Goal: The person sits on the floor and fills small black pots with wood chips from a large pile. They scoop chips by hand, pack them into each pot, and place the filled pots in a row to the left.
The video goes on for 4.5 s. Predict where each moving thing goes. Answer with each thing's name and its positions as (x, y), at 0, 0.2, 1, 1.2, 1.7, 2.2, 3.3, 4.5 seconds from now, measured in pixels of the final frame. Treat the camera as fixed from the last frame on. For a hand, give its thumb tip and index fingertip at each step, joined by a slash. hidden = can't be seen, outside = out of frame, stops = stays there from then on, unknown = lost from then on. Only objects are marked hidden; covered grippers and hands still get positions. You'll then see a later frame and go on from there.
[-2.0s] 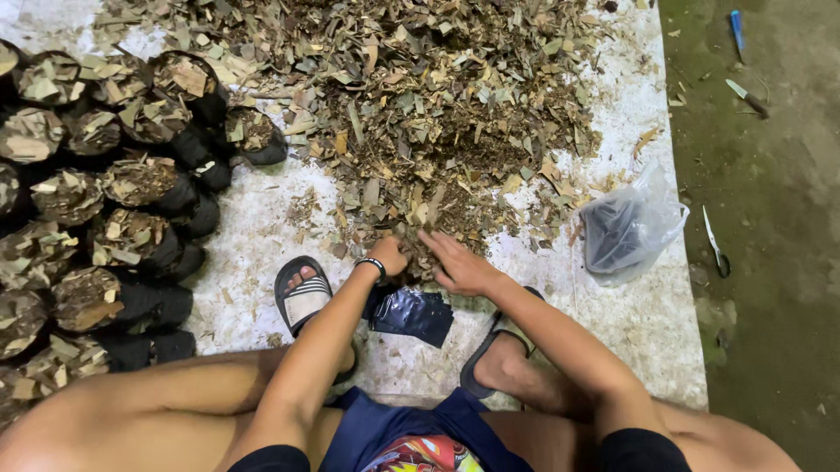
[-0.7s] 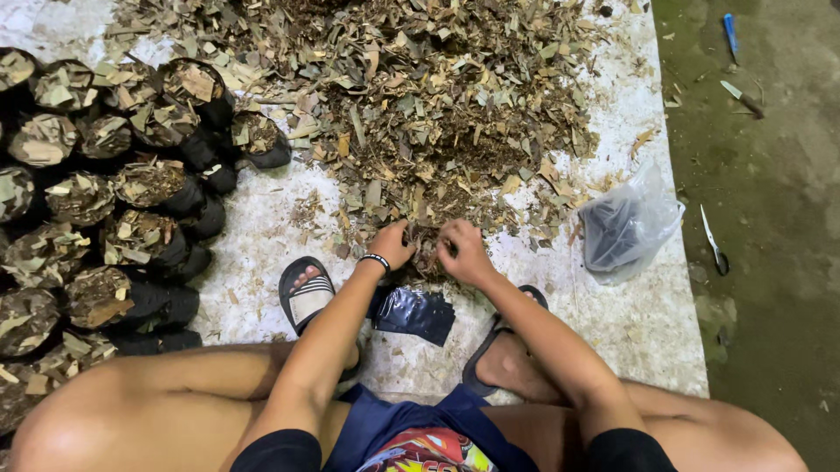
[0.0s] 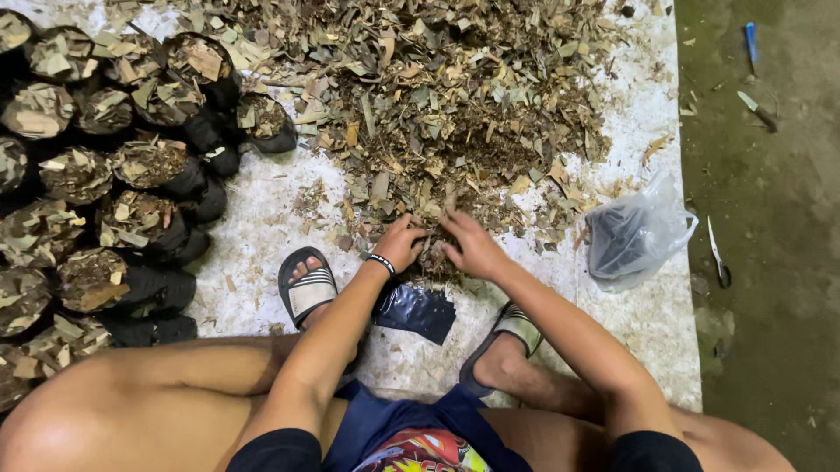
left hand: (420, 247)/(430, 232) (419, 248)/(433, 233) (416, 245)/(415, 219) (412, 245)/(404, 240) (420, 248)/(417, 241) (408, 235)/(412, 214) (419, 248)/(414, 232) (416, 251)/(407, 249)
right hand: (448, 241)/(446, 209) (452, 232)/(475, 207) (429, 282)/(419, 245) (428, 292)/(421, 246) (432, 293)/(427, 253) (460, 253)/(462, 244) (432, 253)/(428, 238) (429, 253)/(425, 245)

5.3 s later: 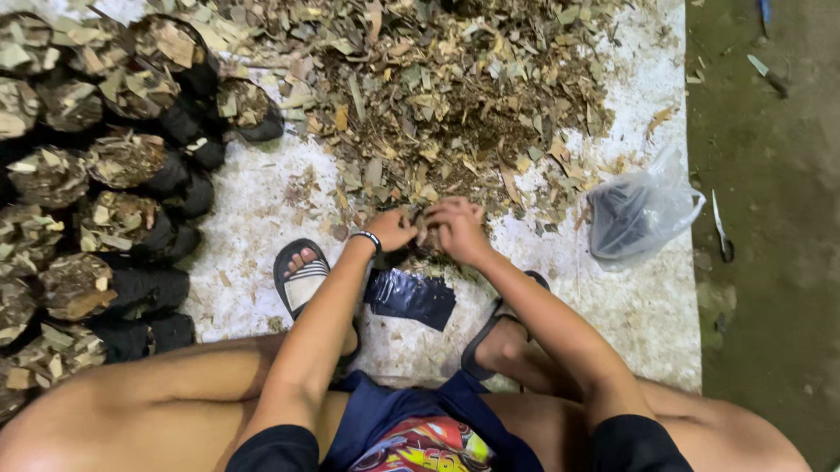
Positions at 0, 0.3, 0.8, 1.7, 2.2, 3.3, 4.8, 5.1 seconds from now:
left hand: (413, 232)/(403, 229) (426, 210)/(429, 197) (423, 214)/(423, 208) (419, 214)/(421, 212) (423, 215)/(421, 211) (423, 212)/(425, 203) (416, 223)/(415, 210) (421, 217)/(419, 208)
right hand: (445, 229)/(430, 225) (441, 243)/(444, 218) (429, 249)/(449, 220) (415, 259)/(427, 218) (427, 245)/(430, 220) (433, 248)/(453, 210) (445, 246)/(464, 220) (460, 237)/(478, 216)

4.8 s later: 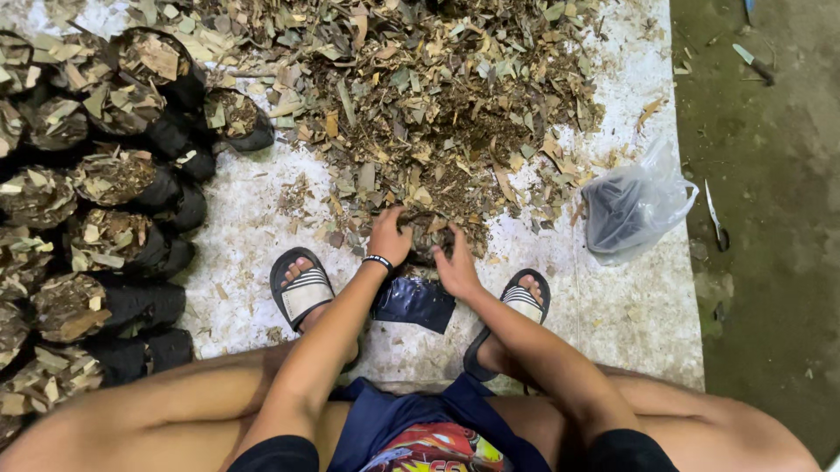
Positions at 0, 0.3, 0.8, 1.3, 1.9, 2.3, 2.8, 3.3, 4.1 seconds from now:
left hand: (406, 226)/(404, 213) (411, 220)/(409, 210) (415, 216)/(413, 211) (416, 220)/(413, 213) (416, 223)/(415, 215) (416, 223)/(413, 215) (421, 225)/(419, 219) stops
right hand: (436, 248)/(454, 221) (450, 239)/(468, 217) (415, 254)/(438, 221) (409, 261)/(424, 221) (405, 269)/(423, 224) (403, 272)/(420, 223) (409, 279)/(425, 234) (410, 260)/(427, 221) (403, 277)/(424, 229)

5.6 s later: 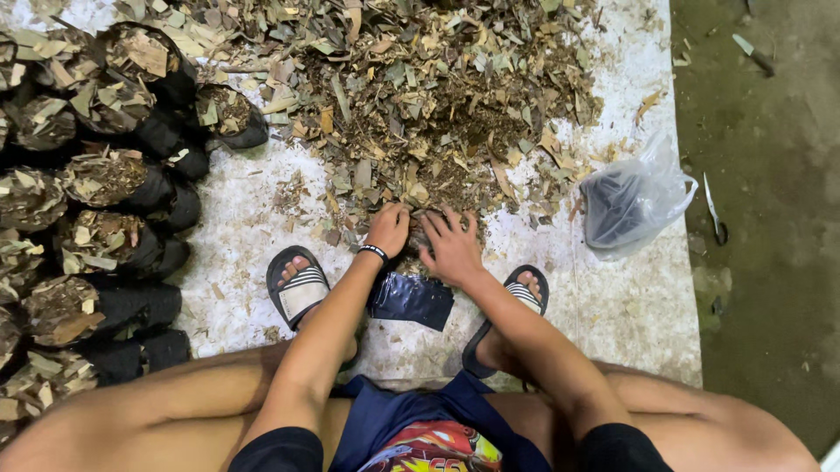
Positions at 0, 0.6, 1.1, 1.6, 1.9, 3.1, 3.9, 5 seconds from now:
left hand: (405, 209)/(408, 207) (422, 213)/(421, 205) (421, 209)/(419, 209) (420, 211)/(420, 204) (411, 220)/(411, 204) (415, 210)/(416, 206) (414, 209)/(410, 201) (427, 205)/(426, 200)
right hand: (422, 247)/(425, 217) (413, 249)/(428, 216) (406, 255)/(429, 218) (434, 251)/(442, 230) (441, 238)/(449, 219) (414, 249)/(421, 219) (441, 240)/(443, 220) (440, 240)/(441, 223)

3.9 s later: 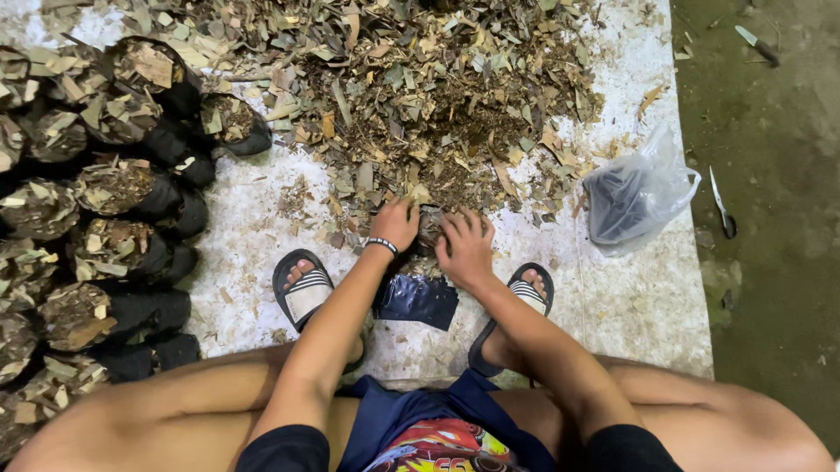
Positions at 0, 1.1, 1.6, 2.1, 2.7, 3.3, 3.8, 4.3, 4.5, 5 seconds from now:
left hand: (415, 209)/(411, 202) (428, 205)/(427, 200) (413, 221)/(405, 213) (430, 208)/(433, 203) (427, 216)/(432, 209) (419, 206)/(418, 206) (413, 219)/(398, 220) (405, 233)/(398, 232) stops
right hand: (442, 239)/(443, 219) (441, 239)/(442, 221) (448, 232)/(453, 211) (432, 243)/(441, 216) (431, 247)/(435, 222) (467, 217)/(436, 198) (451, 202)/(453, 179) (439, 243)/(426, 201) (455, 236)/(465, 197) (485, 218)/(486, 209)

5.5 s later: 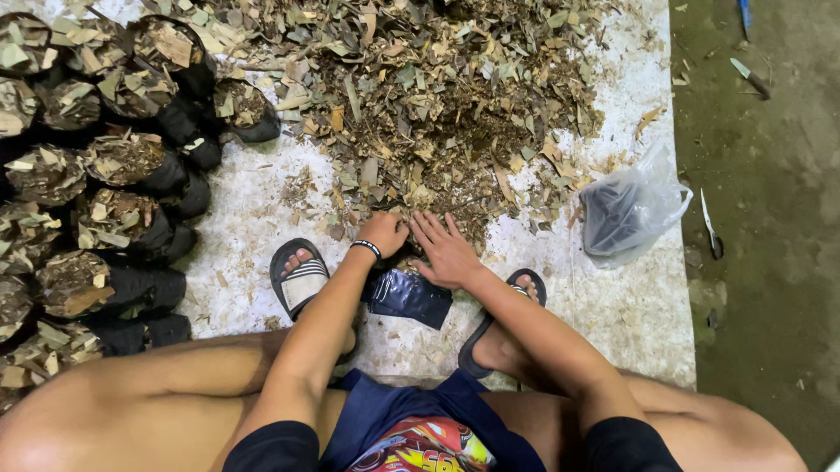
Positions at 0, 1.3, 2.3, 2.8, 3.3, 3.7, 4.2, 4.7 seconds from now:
left hand: (405, 228)/(401, 224) (405, 219)/(403, 214) (410, 213)/(410, 206) (410, 214)/(411, 209) (421, 208)/(420, 198) (411, 216)/(391, 228) (429, 211)/(428, 204) (427, 220)/(428, 212)
right hand: (413, 262)/(414, 219) (413, 220)/(417, 204) (416, 256)/(421, 214) (410, 257)/(419, 217) (441, 245)/(444, 237) (449, 214)/(445, 206) (423, 261)/(443, 229) (410, 264)/(434, 226)

